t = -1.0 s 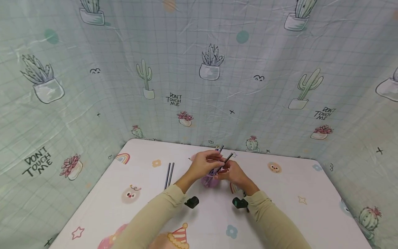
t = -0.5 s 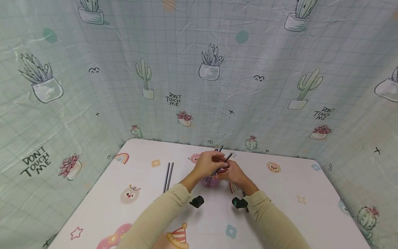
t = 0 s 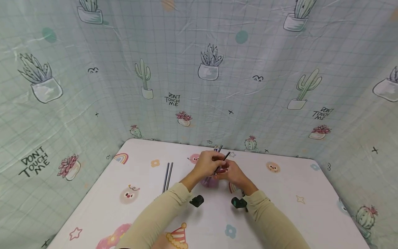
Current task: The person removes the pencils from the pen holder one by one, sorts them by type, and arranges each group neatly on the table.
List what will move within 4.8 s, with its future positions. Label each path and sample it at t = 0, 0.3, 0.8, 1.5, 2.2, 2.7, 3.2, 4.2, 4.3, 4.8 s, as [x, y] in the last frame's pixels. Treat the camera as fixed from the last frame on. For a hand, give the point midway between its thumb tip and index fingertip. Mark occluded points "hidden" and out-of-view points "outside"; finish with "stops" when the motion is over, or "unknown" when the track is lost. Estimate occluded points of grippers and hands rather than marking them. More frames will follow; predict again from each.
black pencil: [218, 167] [218, 166] [216, 158] [209, 147] [197, 147] [190, 150] [185, 155] [177, 167] [177, 167] [175, 173]
left hand: [225, 161] [224, 158] [222, 149] [212, 137] [198, 135] [192, 138] [188, 142] [179, 153] [179, 154] [177, 159]

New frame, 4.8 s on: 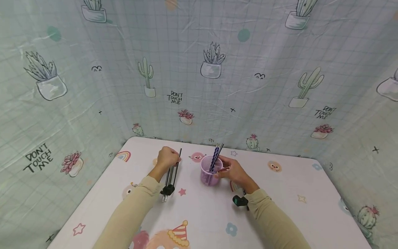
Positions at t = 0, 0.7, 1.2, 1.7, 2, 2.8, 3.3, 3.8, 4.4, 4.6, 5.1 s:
left hand: [178, 157] [176, 163] [173, 165] [174, 164] [174, 165] [189, 158] [197, 158] [205, 162] [208, 164] stops

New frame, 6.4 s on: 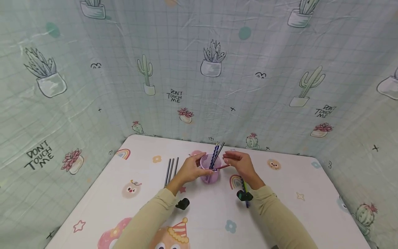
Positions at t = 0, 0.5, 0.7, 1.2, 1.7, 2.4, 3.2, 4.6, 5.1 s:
blue patterned pencil: [213, 160] [213, 160] [213, 160] [214, 161] [214, 160] [221, 153] [230, 144] [248, 155] [251, 166]
right hand: [224, 156] [221, 153] [219, 151] [215, 150] [216, 148] [229, 137] [239, 127] [251, 139] [251, 149]

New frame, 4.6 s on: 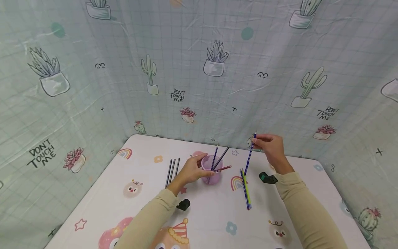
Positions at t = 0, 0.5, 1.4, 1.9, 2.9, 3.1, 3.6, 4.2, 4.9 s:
blue patterned pencil: [250, 154] [252, 165] [254, 179] [253, 185] [251, 187] stops
right hand: [253, 139] [253, 148] [250, 162] [248, 169] [246, 174] [245, 174] [247, 171] [242, 162] [234, 162]

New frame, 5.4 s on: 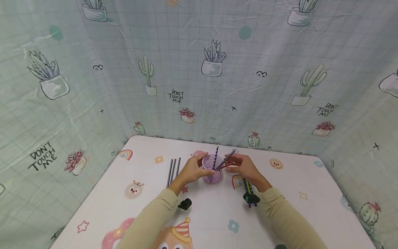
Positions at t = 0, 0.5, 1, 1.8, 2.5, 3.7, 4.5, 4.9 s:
black and silver striped pencil: [221, 165] [221, 165] [221, 165] [221, 165] [221, 165] [221, 164] [219, 148] [213, 143]
left hand: [210, 163] [210, 163] [210, 162] [208, 155] [220, 153] [229, 156] [224, 135] [216, 129]
right hand: [224, 164] [218, 164] [215, 164] [214, 164] [214, 164] [214, 169] [214, 165] [214, 165]

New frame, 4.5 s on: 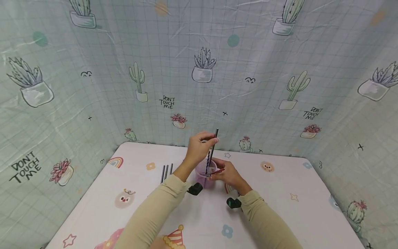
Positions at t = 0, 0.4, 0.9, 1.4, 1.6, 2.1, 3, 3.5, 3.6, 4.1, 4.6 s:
black and silver striped pencil: [212, 151] [205, 146] [192, 148] [182, 156] [179, 161] [175, 171] [173, 180] [172, 182] [172, 182] [170, 184] [170, 185]
left hand: [216, 138] [208, 133] [194, 132] [184, 141] [181, 146] [178, 155] [175, 166] [174, 170] stops

